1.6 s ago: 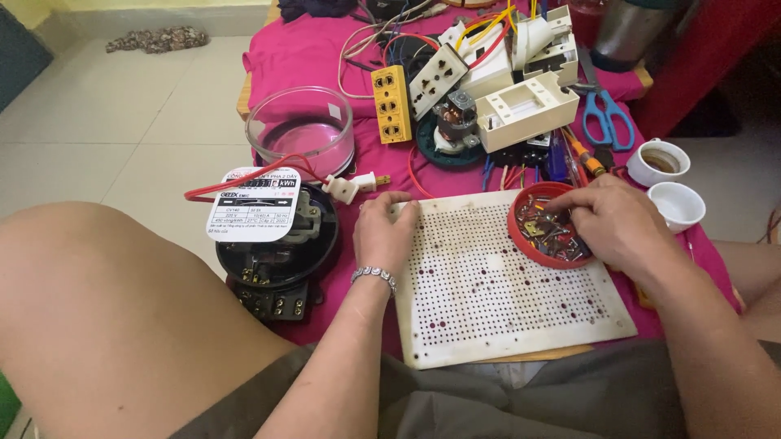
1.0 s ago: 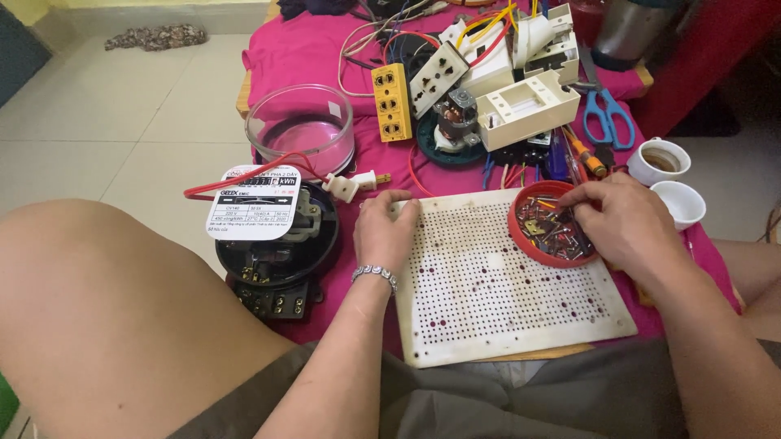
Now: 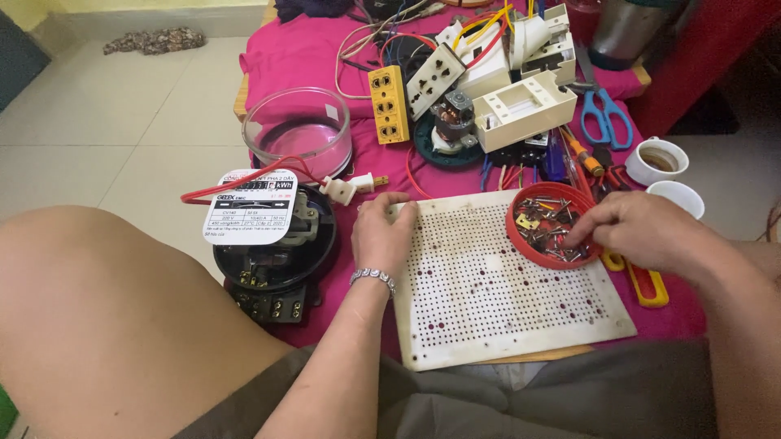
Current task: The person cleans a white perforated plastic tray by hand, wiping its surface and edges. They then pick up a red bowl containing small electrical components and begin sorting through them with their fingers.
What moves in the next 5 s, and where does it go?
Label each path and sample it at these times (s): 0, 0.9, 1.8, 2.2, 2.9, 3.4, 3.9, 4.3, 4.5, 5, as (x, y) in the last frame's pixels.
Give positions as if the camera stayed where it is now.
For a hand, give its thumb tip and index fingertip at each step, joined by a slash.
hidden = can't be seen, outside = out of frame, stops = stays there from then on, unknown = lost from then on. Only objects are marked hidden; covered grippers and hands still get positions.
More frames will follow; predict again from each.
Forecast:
right hand: (604, 237)/(576, 251) (571, 222)/(568, 230) (600, 231)/(584, 228) (610, 223)/(581, 225) (579, 258)/(592, 256) (594, 225)/(591, 240) (595, 225)/(583, 225) (605, 241)/(606, 244) (608, 233)/(605, 238) (601, 226)/(574, 239)

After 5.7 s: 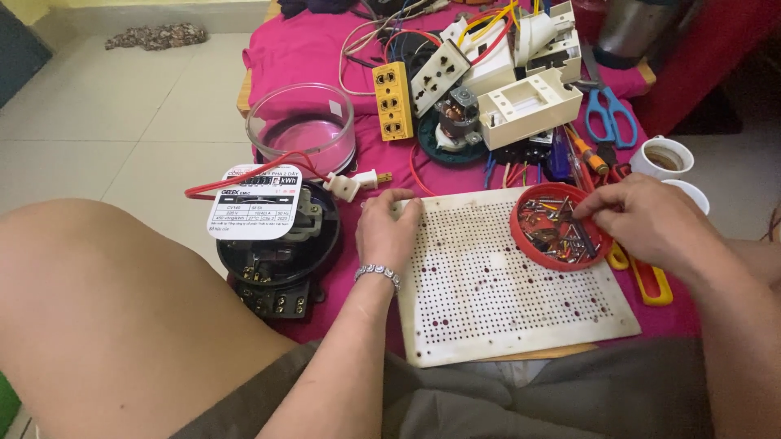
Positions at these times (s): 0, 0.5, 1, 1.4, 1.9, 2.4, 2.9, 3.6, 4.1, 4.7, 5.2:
small silver screw: hidden hidden hidden hidden hidden hidden (585, 175) (566, 187) hidden hidden hidden
right hand: (605, 219)/(585, 220) (596, 226)/(588, 225) (583, 237)/(581, 236) (586, 233)/(584, 232) (590, 222)/(590, 221) (581, 217)/(582, 221) (605, 184)/(597, 171) (581, 186)/(571, 177) (611, 233)/(600, 234) (600, 236)/(598, 234) (607, 244)/(611, 247)

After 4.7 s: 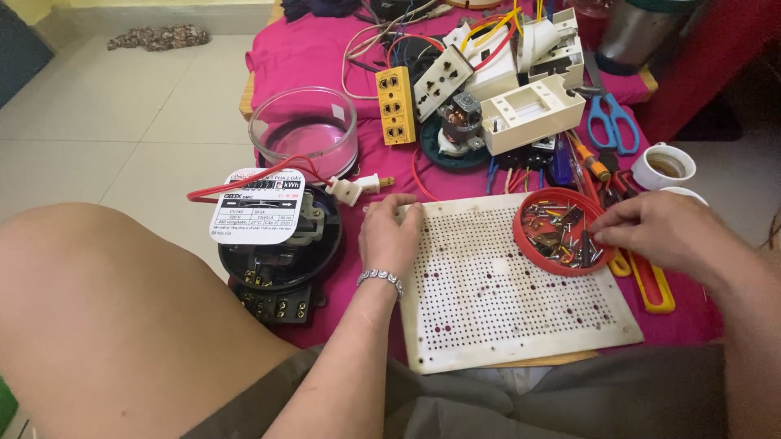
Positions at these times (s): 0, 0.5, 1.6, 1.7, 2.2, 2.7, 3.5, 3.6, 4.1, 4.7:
small silver screw: hidden hidden hidden hidden hidden hidden hidden hidden (594, 245) (520, 195)
right hand: (602, 241)/(601, 239) (609, 249)/(614, 252) (604, 239)/(610, 244) (602, 240)/(610, 243) (607, 238)/(613, 241) (609, 235)/(614, 236) (608, 243)/(609, 244) (612, 231)/(616, 236) (609, 242)/(607, 244) (531, 209)/(530, 194)

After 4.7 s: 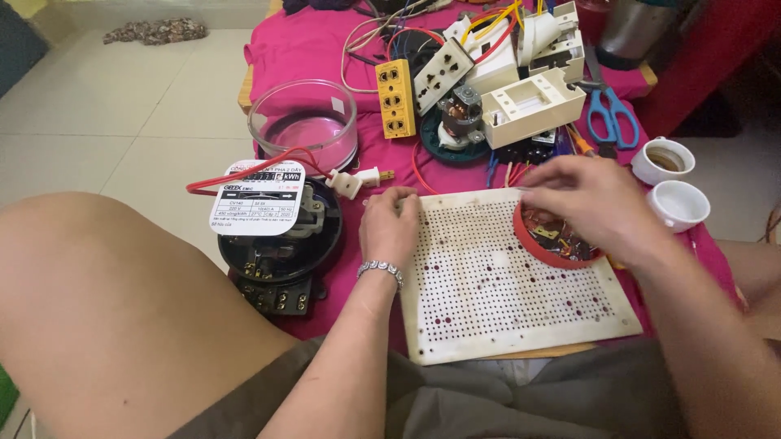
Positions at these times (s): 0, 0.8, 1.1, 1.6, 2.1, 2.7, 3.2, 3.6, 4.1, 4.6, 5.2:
red-handled screwdriver: (583, 171) (583, 171) (583, 171) (583, 171) (583, 171) (601, 171) (617, 171) (636, 195) (573, 152) (499, 121) (491, 87)
small silver screw: (519, 188) (434, 203) (433, 203) (427, 206) hidden hidden hidden hidden hidden hidden (437, 199)
left hand: (413, 201)/(415, 198) (420, 208)/(419, 204) (420, 207)/(419, 207) (435, 214)/(433, 199) (440, 209)/(438, 206) (445, 209)/(435, 209) (445, 208)/(434, 211) (445, 211)/(435, 211) stops
right hand: (530, 201)/(529, 186) (443, 201)/(446, 198) (441, 201)/(442, 201) (439, 202)/(438, 201) (457, 183)/(455, 182) (573, 172)/(592, 173) (623, 155)/(621, 177) (667, 216)/(654, 189) (570, 159)/(552, 150) (483, 166)/(488, 167) (458, 147)/(454, 142)

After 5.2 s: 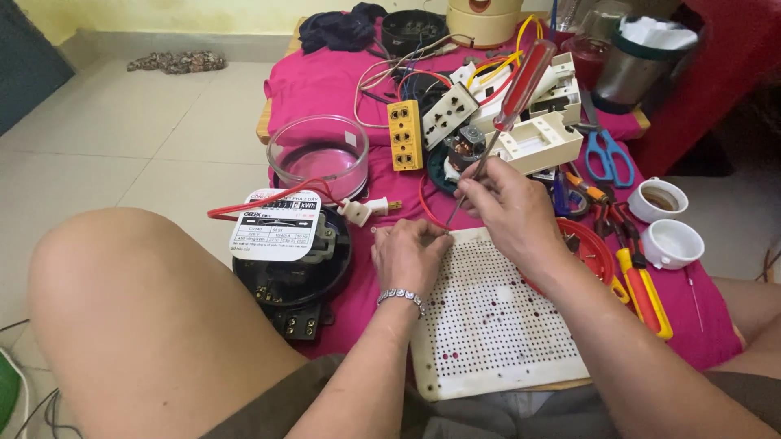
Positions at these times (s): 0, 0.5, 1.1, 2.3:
red-handled screwdriver: (498, 130) (488, 138) (483, 143) (494, 147)
right hand: (467, 183)/(463, 178) (463, 189)/(458, 185) (456, 193)/(461, 195) (458, 206)/(465, 208)

